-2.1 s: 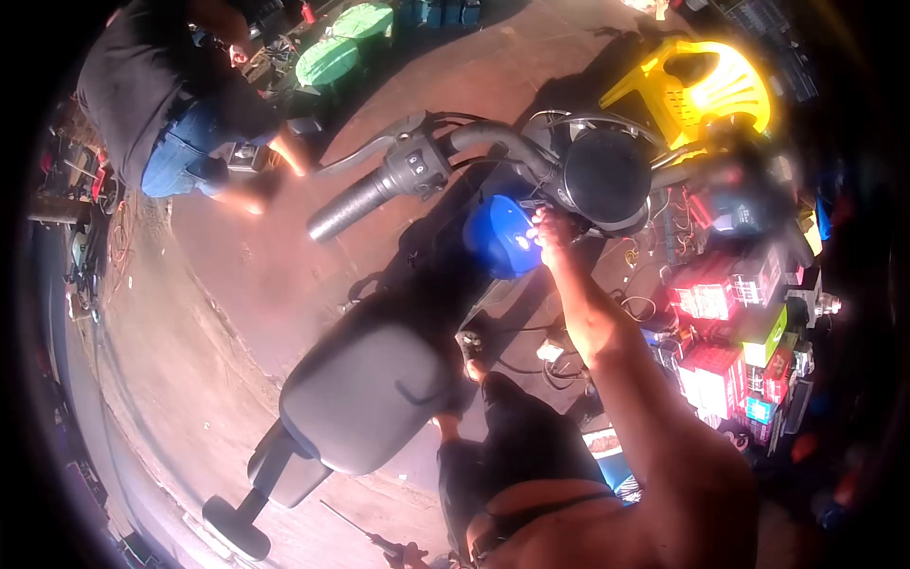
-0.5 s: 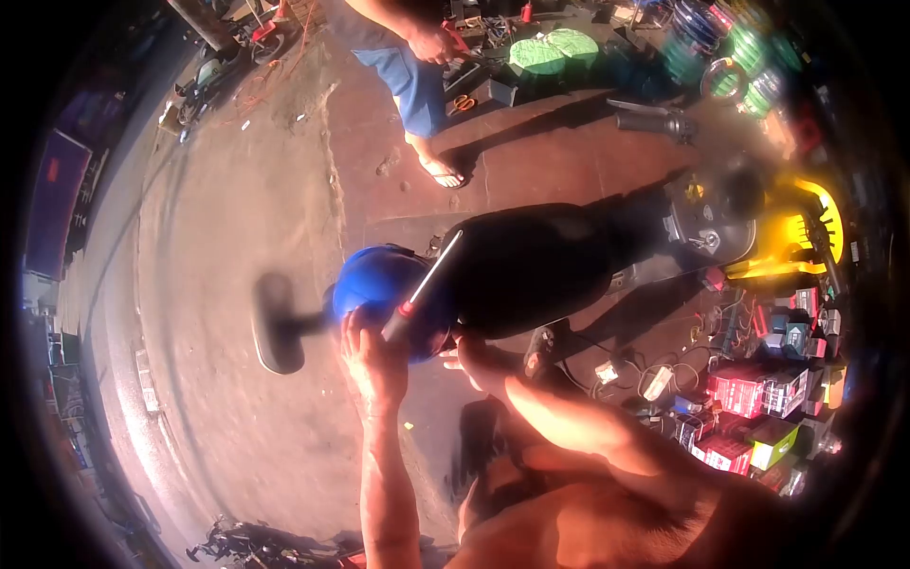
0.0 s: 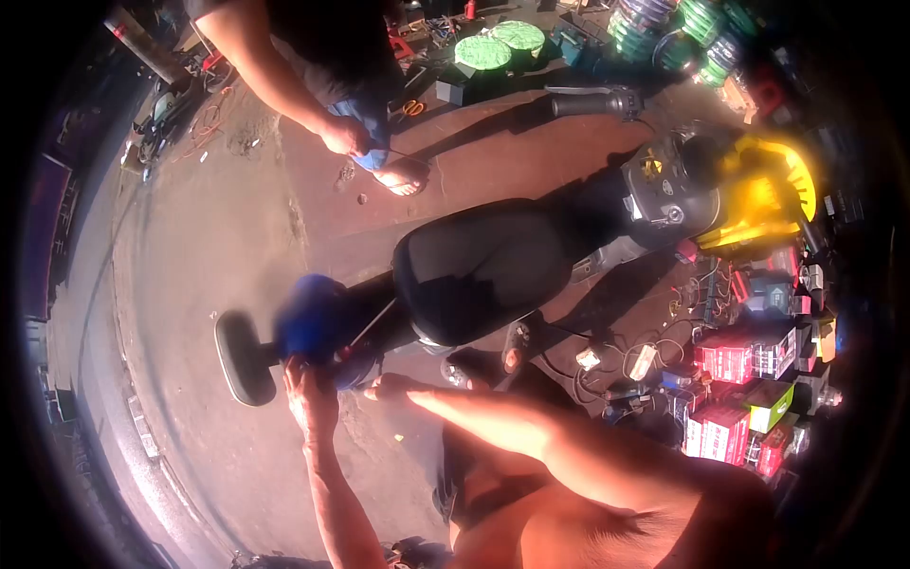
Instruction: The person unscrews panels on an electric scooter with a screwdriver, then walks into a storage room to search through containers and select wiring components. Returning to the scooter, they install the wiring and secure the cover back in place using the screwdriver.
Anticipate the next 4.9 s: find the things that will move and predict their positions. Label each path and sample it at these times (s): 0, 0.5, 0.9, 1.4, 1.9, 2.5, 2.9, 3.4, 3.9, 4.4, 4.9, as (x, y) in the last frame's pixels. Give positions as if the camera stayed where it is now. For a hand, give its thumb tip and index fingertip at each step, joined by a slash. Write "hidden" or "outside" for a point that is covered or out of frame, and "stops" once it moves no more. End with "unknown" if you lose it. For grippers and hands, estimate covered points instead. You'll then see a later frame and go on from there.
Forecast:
red and black screwdriver: (346, 350) (282, 325) (391, 346) (510, 373) (546, 331) (593, 344) (611, 366) (682, 279) (682, 224) (690, 199) (687, 204)
left hand: (323, 375)/(313, 362) (306, 357)/(285, 347) (402, 374)/(389, 364) (520, 407)/(511, 406) (542, 367)/(533, 363) (597, 375)/(584, 374) (621, 402)/(602, 403) (678, 318)/(670, 301) (675, 245)/(667, 234) (673, 214)/(677, 198) (681, 205)/(675, 202)
right hand: (368, 389)/(377, 395) (607, 390)/(607, 392) (611, 420)/(612, 417) (755, 405)/(756, 388) (778, 405)/(788, 388) (795, 322)/(787, 302) (706, 308)/(702, 304) (732, 196)/(724, 193) (724, 182)/(712, 184) stops

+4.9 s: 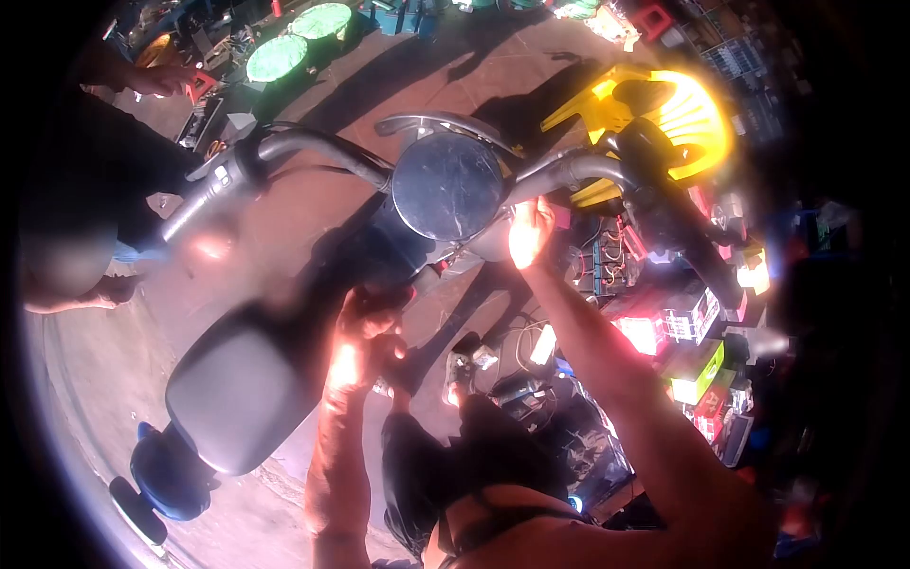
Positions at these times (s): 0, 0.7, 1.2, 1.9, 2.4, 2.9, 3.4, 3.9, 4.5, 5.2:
red and black screwdriver: (412, 290) (421, 277) (417, 291) (427, 316) (431, 305) (431, 300) (424, 301) (440, 284) (434, 285) (441, 303)
left hand: (391, 305)/(391, 291) (382, 302)/(375, 293) (395, 311)/(396, 318) (402, 323)/(389, 309) (390, 312)/(393, 321) (393, 316)/(379, 306) (388, 324)/(383, 307) (387, 310)/(381, 304) (381, 314)/(383, 303) (384, 328)/(390, 320)
right hand: (526, 185)/(517, 177) (447, 277)/(432, 257) (432, 281)/(429, 270) (421, 289)/(418, 279) (437, 274)/(426, 276) (443, 275)/(433, 272) (403, 272)/(410, 263) (468, 267)/(479, 255) (519, 240)/(520, 217) (509, 256)/(518, 219)

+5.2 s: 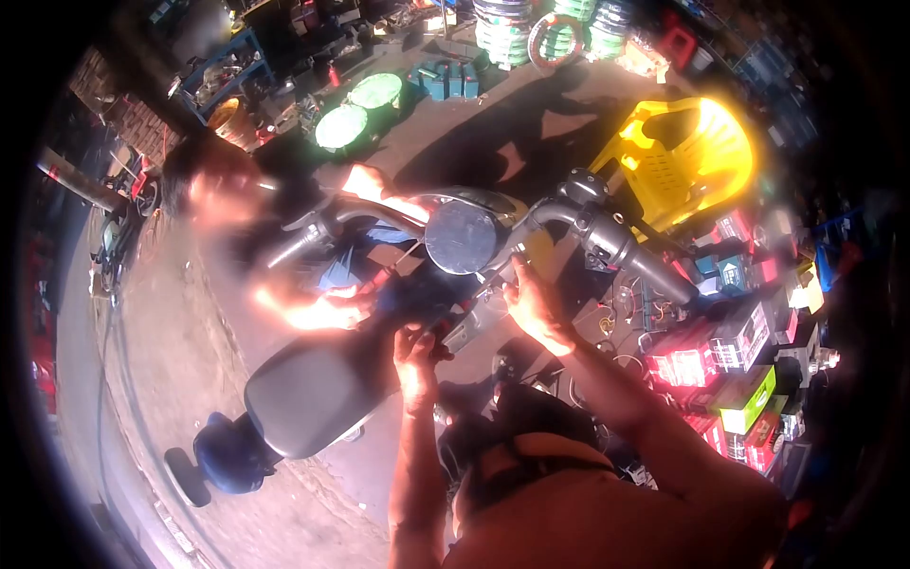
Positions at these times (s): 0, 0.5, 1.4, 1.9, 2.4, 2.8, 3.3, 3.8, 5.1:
red and black screwdriver: (458, 316) (443, 341) (426, 354) (420, 354) (461, 339) (486, 322) (481, 326) (491, 323) (424, 325)
left hand: (417, 330)/(423, 327) (397, 364)/(412, 366) (408, 375)/(406, 373) (404, 379)/(400, 373) (433, 359)/(433, 351) (461, 334)/(462, 329) (471, 331)/(469, 326) (485, 338)/(478, 328) (421, 354)/(407, 339)
right hand: (511, 284)/(517, 257) (499, 292)/(506, 280) (462, 315)/(464, 313) (447, 327)/(444, 321) (540, 309)/(553, 293) (550, 284)/(548, 262) (554, 276)/(553, 259) (559, 272)/(562, 256) (553, 303)/(555, 299)

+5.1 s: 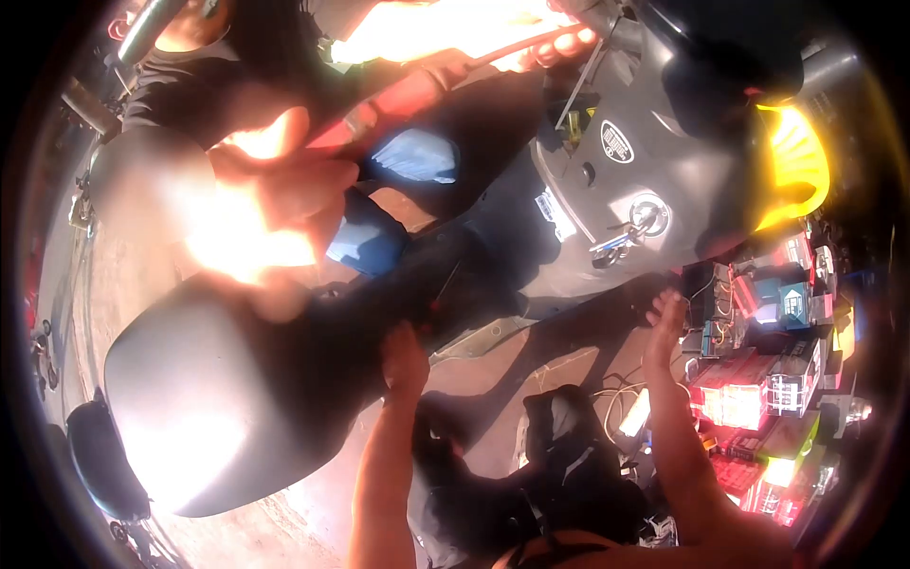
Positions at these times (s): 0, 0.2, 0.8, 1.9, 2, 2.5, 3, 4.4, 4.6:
red and black screwdriver: (435, 303) (434, 328) hidden hidden hidden hidden hidden hidden hidden
left hand: (422, 352)/(402, 323) (429, 393)/(399, 364) outside/(472, 560) (705, 323)/(702, 325) (705, 262)/(703, 266) outside (667, 0)/outside (740, 48)/(738, 48) (753, 50)/(752, 49)
right hand: (678, 295)/(670, 290) (664, 380)/(659, 378) (687, 495)/(688, 487) (766, 148)/(758, 144) (750, 111)/(743, 115) (755, 69)/(755, 75) (742, 73)/(741, 80) (794, 97)/(793, 100) (789, 99)/(788, 102)

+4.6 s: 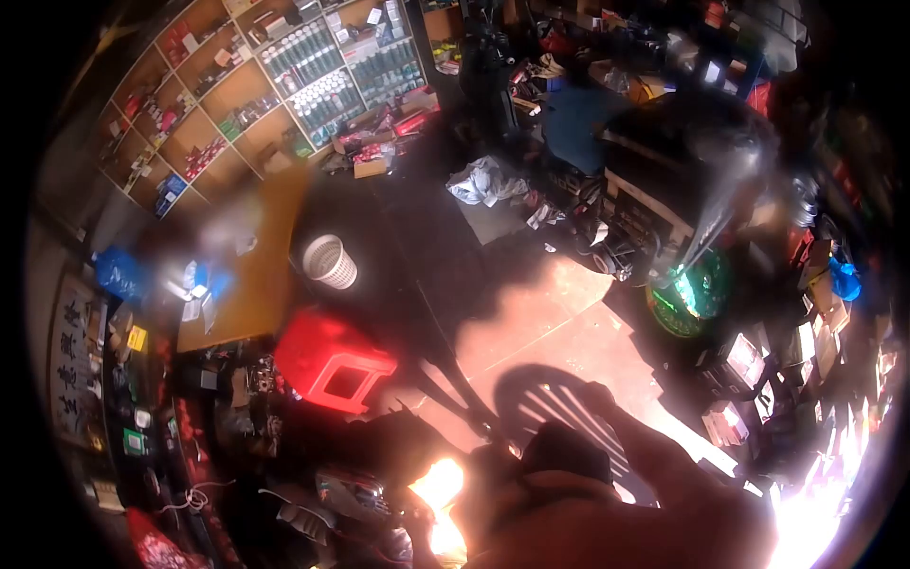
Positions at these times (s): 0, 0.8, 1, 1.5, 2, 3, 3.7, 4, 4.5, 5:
crumpled white sack: (486, 182) (486, 182) (486, 182) (474, 183) (411, 106) (489, 32) (451, 8) (451, 8) hidden hidden
left hand: (428, 509)/(426, 512) (390, 215)/(387, 219) (399, 190)/(395, 190) (406, 188)/(404, 187) (395, 139)/(389, 134) (460, 11)/outside (389, 59)/(388, 60) (394, 46)/(394, 47) (421, 36)/(420, 37) (438, 18)/(437, 19)
right hand: (576, 396)/(579, 396) (464, 156)/(469, 158) (461, 167)/(470, 171) (487, 192)/(495, 197) (385, 91)/(387, 97) (587, 58)/(594, 61) outside outside (469, 44)/(471, 47) (486, 37)/(487, 39)

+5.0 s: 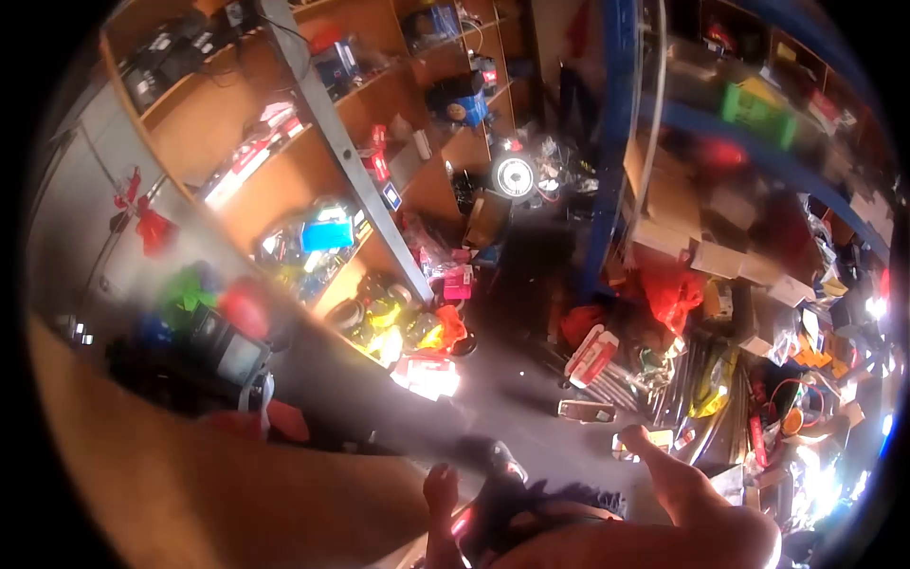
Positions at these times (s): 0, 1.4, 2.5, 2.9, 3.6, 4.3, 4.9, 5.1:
black tray of wiring parts: (455, 95) (455, 95) (471, 89) (487, 92) stops
left hand: (456, 473)/(452, 471) (454, 159)/(453, 161) (474, 78)/(469, 85) (488, 81)/(479, 82) stops
right hand: (618, 443)/(618, 443) (509, 127)/(511, 129) (502, 73)/(499, 77) (516, 80)/(513, 83) (507, 75)/(508, 66) (496, 78)/(492, 74) (501, 78)/(506, 71) (496, 79)/(497, 78)

